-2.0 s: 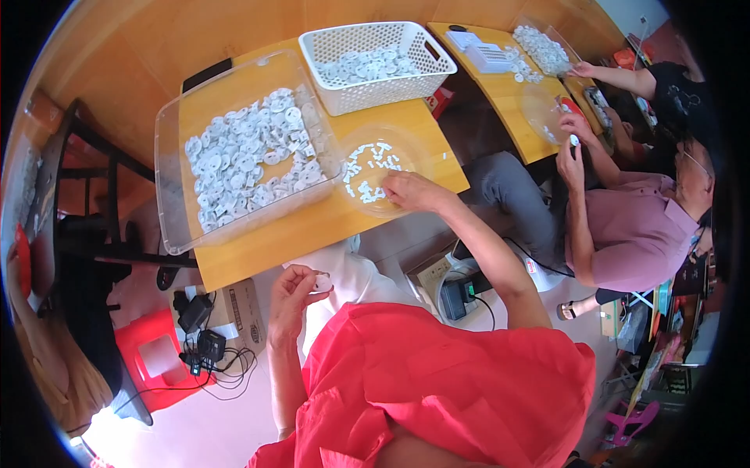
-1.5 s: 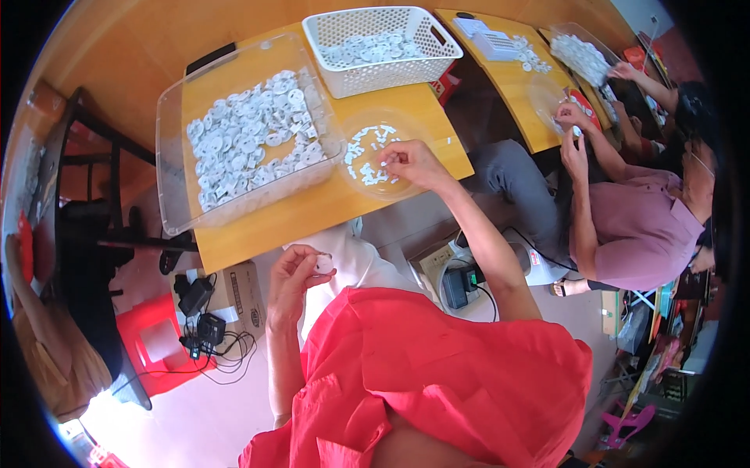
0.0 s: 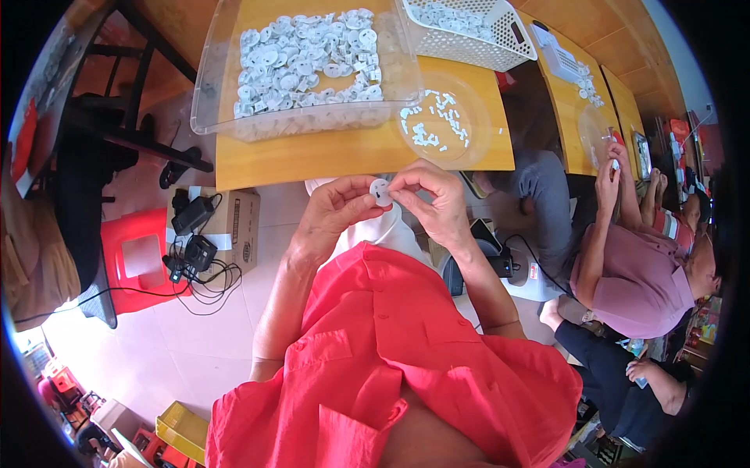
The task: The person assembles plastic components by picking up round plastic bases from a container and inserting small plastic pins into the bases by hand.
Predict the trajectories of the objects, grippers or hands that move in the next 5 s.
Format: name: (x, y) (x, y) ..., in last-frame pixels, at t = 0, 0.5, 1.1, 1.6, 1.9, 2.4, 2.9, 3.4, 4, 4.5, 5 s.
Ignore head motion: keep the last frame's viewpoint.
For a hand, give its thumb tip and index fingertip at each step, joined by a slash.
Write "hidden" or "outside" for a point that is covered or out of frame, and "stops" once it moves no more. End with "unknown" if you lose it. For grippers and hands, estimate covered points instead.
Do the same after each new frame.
left hand: (372, 195)/(381, 183) (376, 200)/(384, 188) (378, 199)/(388, 190) (377, 201)/(387, 192) (370, 191)/(386, 188) (370, 191)/(382, 185) (344, 188)/(359, 178) (320, 68)/(324, 63) (325, 73)/(329, 61) (332, 55)/(327, 52) (330, 149)/(319, 152)
right hand: (395, 195)/(395, 188) (395, 199)/(394, 194) (404, 197)/(409, 194) (403, 202)/(402, 194) (403, 205)/(401, 192) (392, 211)/(391, 182) (479, 34)/(485, 23) (435, 113)/(435, 108) (434, 115)/(435, 113) (437, 122)/(435, 116) (422, 137)/(423, 134)

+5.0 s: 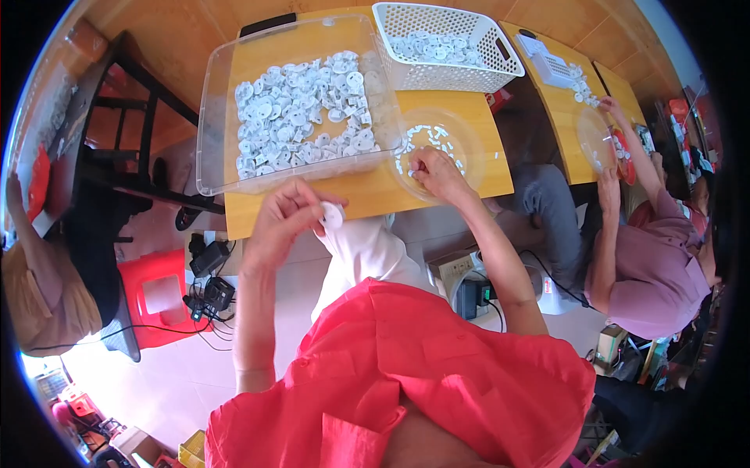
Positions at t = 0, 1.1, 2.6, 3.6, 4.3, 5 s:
round white plastic base: (332, 216) (367, 223) (389, 220) (396, 223) (403, 98) hidden
left hand: (323, 204)/(314, 207) (351, 220)/(368, 210) (379, 217)/(391, 207) (383, 218)/(396, 210) (397, 86)/(406, 86) (317, 109)/(316, 97)
right hand: (419, 172)/(419, 169) (434, 164)/(430, 162) (406, 224)/(400, 218) (410, 222)/(412, 219) (399, 251)/(402, 247) (405, 240)/(406, 237)

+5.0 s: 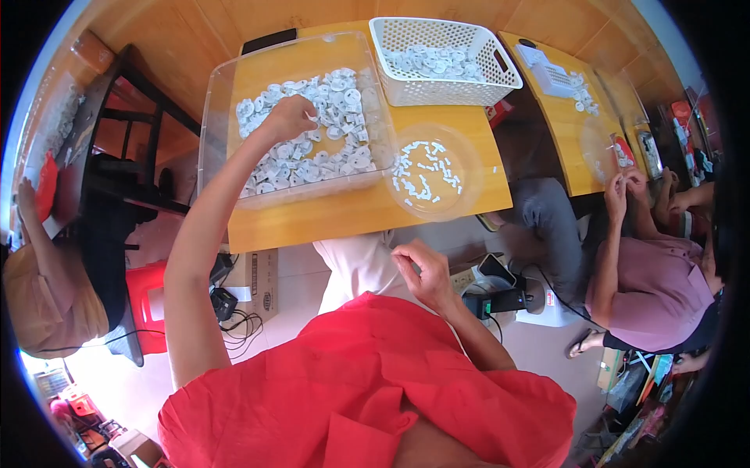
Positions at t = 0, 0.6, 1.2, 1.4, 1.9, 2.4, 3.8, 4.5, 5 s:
round white plastic base: hidden hidden hidden hidden (325, 197) (356, 225) (381, 251) (377, 249) (376, 246)
left hand: (316, 126)/(315, 115) (326, 139)/(333, 121) (314, 124)/(311, 124) (309, 115)/(304, 123) (312, 193)/(330, 195) (344, 229)/(367, 232) (363, 244)/(386, 245) (360, 241)/(384, 244) (359, 237)/(382, 239)
right hand: (400, 257)/(401, 254) (418, 194)/(420, 181) (414, 186)/(413, 176) (403, 177)/(403, 164) (410, 169)/(410, 169) (421, 173)/(418, 168) (421, 184)/(418, 174) (417, 179)/(414, 178) (422, 180)/(420, 175)

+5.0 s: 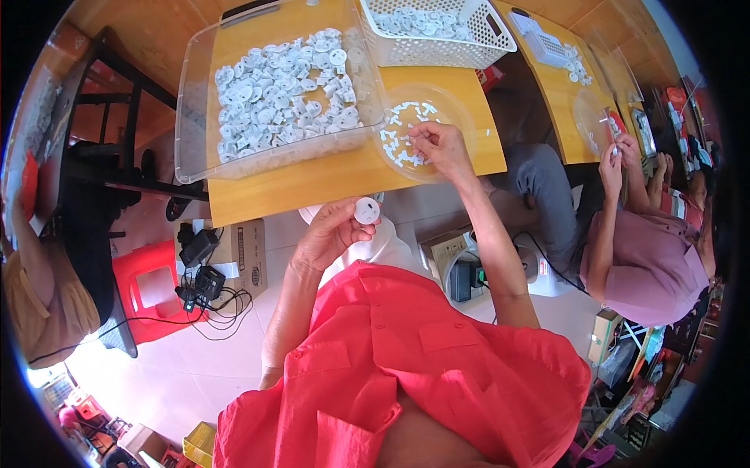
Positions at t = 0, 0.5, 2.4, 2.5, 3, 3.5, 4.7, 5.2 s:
round white plastic base: (367, 211) (369, 209) (376, 197) (378, 196) (371, 90) hidden hidden hidden
clear round plastic dish: (423, 131) (423, 131) (423, 131) (423, 131) (423, 131) (423, 131) (443, 105) (441, 119)
bunch of small white pins: (405, 132) (405, 132) (405, 132) (405, 132) (405, 132) (405, 132) (433, 114) (420, 141)
left hand: (348, 201)/(373, 203) (350, 199)/(376, 200) (378, 213)/(373, 186) (378, 212)/(373, 187) (376, 104)/(375, 77) (374, 86)/(378, 80) (430, 161)/(388, 115) (433, 161)/(389, 116)
right hand: (413, 141)/(410, 137) (416, 139)/(414, 137) (390, 201)/(395, 198) (389, 200)/(394, 197) (397, 228)/(401, 225) (450, 184)/(459, 181) (480, 137)/(492, 122) (478, 140)/(492, 128)

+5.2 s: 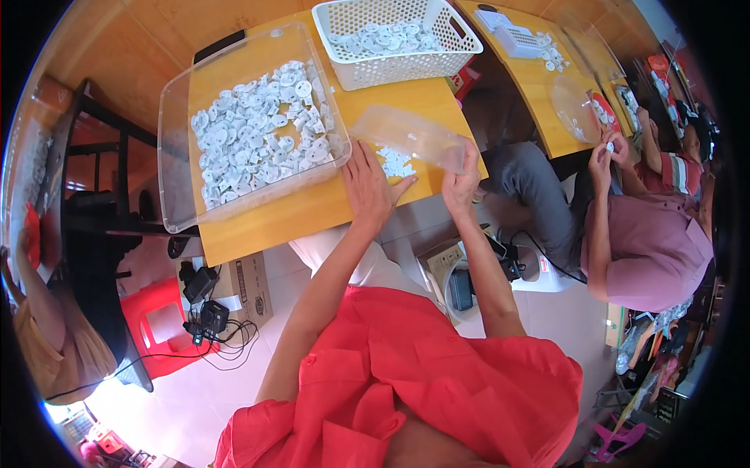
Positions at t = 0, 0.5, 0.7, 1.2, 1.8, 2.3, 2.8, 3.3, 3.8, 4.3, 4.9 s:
clear round plastic dish: (411, 137) (422, 117) (426, 98) (416, 31) (284, 11) hidden hidden hidden hidden hidden hidden
left hand: (411, 178)/(361, 140) (411, 179)/(363, 142) (407, 183)/(362, 144) (372, 229)/(353, 188) (379, 227)/(362, 187) (376, 225)/(360, 185) (239, 156)/(243, 140) (260, 177)/(264, 170) (254, 165)/(256, 161) (268, 184)/(274, 166) (274, 184)/(275, 171)
right hand: (452, 151)/(465, 137) (463, 140)/(474, 125) (466, 126)/(476, 111) (452, 63)/(458, 52) outside/(314, 4) (327, 8)/(341, 14) (409, 170)/(414, 158) (404, 167)/(405, 164) (402, 157)/(398, 156) (403, 167)/(402, 150) (399, 167)/(398, 153)

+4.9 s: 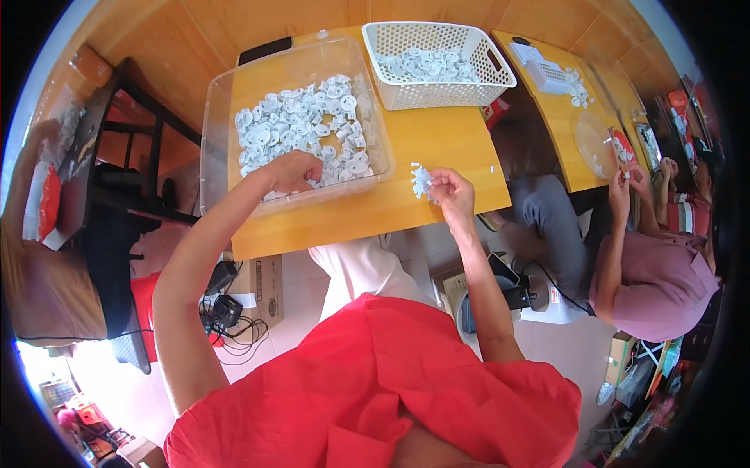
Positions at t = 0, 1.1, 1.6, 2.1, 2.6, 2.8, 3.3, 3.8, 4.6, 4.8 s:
round white plastic base: hidden (373, 244) (380, 239) (387, 239) (388, 240) (391, 246) (393, 247) (393, 245) (435, 64) hidden
thin metal hand tool: hidden hidden hidden hidden (414, 290) (412, 287) (413, 289) (414, 291) (486, 92) hidden
left hand: (308, 190)/(310, 178) (360, 237)/(372, 228) (366, 233)/(381, 223) (371, 237)/(384, 222) (380, 242)/(385, 228) (385, 248)/(389, 234) (383, 246)/(391, 234) (384, 245)/(391, 233) (363, 254)/(372, 235) (308, 206)/(319, 193)
right hand: (429, 188)/(430, 175) (431, 184)/(431, 180) (431, 185)/(430, 181) (400, 235)/(399, 229) (400, 241)/(396, 235) (404, 245)/(399, 234) (404, 245)/(406, 234) (402, 244)/(405, 242) (457, 90)/(467, 67) (452, 161)/(453, 156)

